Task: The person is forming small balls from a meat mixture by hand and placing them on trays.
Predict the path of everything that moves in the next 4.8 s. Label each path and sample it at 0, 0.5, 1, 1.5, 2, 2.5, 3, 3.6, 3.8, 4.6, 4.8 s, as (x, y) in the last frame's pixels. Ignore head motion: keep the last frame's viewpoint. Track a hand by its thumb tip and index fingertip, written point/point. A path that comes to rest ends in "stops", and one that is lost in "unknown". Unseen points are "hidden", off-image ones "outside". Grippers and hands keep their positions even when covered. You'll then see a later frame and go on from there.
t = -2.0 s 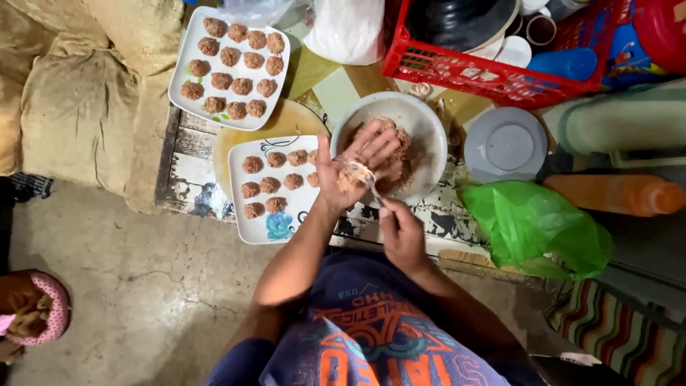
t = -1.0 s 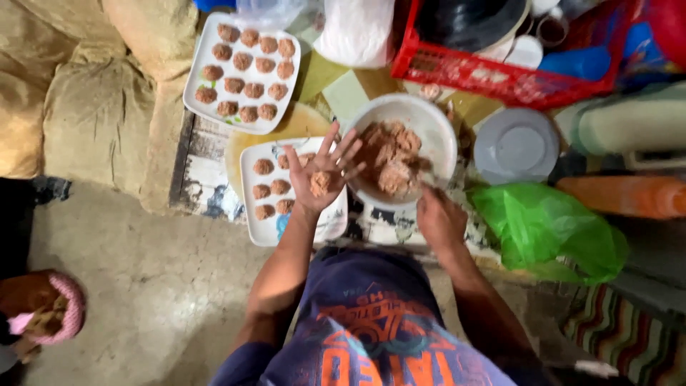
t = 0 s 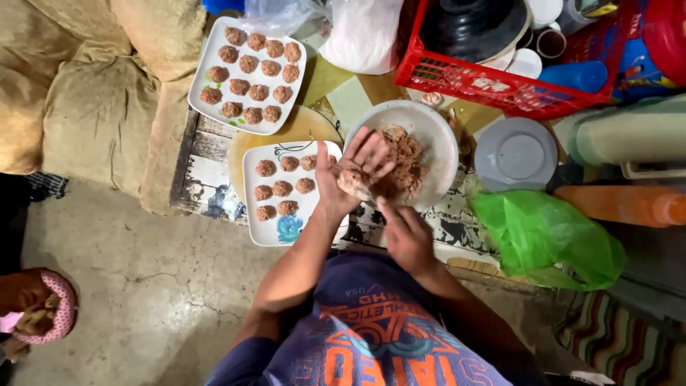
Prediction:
metal spoon: (369, 195) (376, 183) (366, 190) (372, 189) (351, 200) (331, 203) (310, 206) (326, 214) (325, 206) (409, 189) (391, 185)
raw meatball: (349, 181) (358, 174) (348, 180) (339, 191) (328, 194) (317, 190) (286, 197) (315, 199) (314, 201) (311, 207) (311, 207)
left hand: (317, 144)/(365, 127) (312, 150)/(352, 140) (303, 143)/(354, 124) (292, 149)/(349, 125) (283, 161)/(330, 140) (264, 174)/(301, 154) (233, 179)/(268, 154) (211, 179)/(253, 164) (147, 232)/(186, 198) (271, 221)/(289, 207) (338, 223)/(336, 200)
right hand: (391, 213)/(381, 195) (386, 209)/(377, 188) (386, 212)/(377, 196) (389, 215)/(379, 196) (374, 213)/(360, 197) (346, 221)/(335, 206) (335, 220)/(321, 209) (341, 220)/(335, 212) (335, 222)/(328, 211) (410, 205)/(407, 191) (391, 203)/(385, 182)

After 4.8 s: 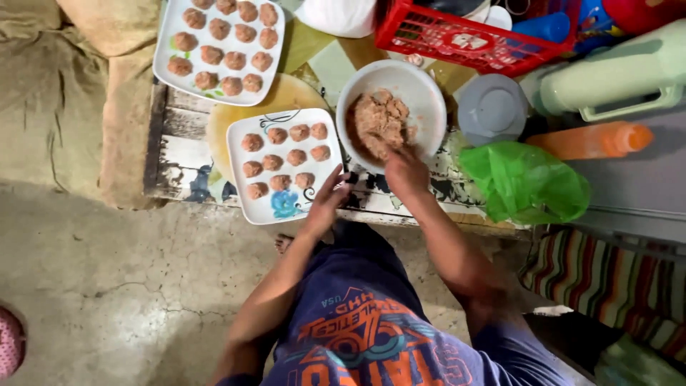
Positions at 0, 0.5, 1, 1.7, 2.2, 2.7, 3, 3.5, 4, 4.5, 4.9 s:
metal spoon: (386, 148) (381, 151) (392, 149) (383, 165) (390, 159) (397, 154) (392, 139) (408, 140) (424, 133) (415, 131) (395, 135)
raw meatball: hidden (368, 143) (385, 137) (357, 158) (361, 194) (359, 193) (367, 180) (384, 153) (407, 115) (389, 131) (378, 130)
left hand: (345, 186)/(337, 166) (379, 180)/(359, 157) (337, 102)/(363, 92) (324, 124)/(367, 112) (342, 164)/(378, 165) (346, 164)/(378, 168) (389, 151)/(369, 124) (416, 112)/(371, 51) (437, 117)/(399, 64) (379, 119)/(404, 54) (359, 132)/(399, 61)
right hand: (388, 166)/(380, 146) (390, 158)/(384, 155) (401, 168)/(391, 156) (412, 175)/(407, 168) (435, 163)/(432, 164) (416, 162)/(403, 156) (408, 156)/(398, 152) (421, 161)/(408, 157) (437, 144)/(432, 133) (429, 153)/(426, 132) (406, 155)/(401, 133)

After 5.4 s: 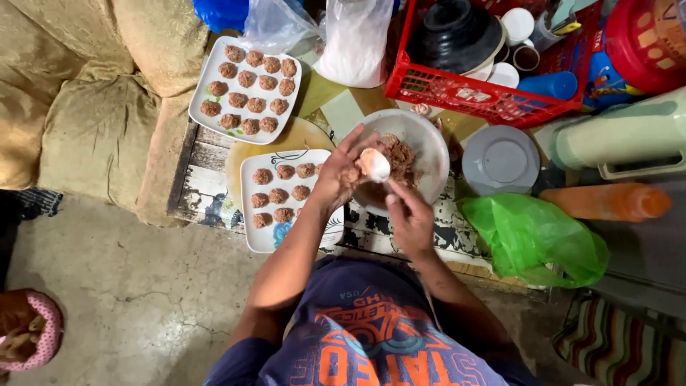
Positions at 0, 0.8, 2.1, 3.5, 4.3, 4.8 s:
metal spoon: (384, 176) (361, 188) (355, 183) (345, 210) (372, 191) (392, 195)
raw meatball: (350, 175) (352, 176) (344, 184) (332, 199) (318, 213) (318, 213)
left hand: (345, 156)/(362, 125) (316, 143)/(348, 134) (302, 148)/(350, 127) (246, 184)/(261, 158) (235, 252)/(248, 248) (226, 236)/(222, 236)
right hand: (390, 199)/(388, 182) (378, 200)/(366, 188) (380, 199)/(366, 181) (359, 218)/(351, 209) (387, 209)/(386, 197) (403, 201)/(409, 193)

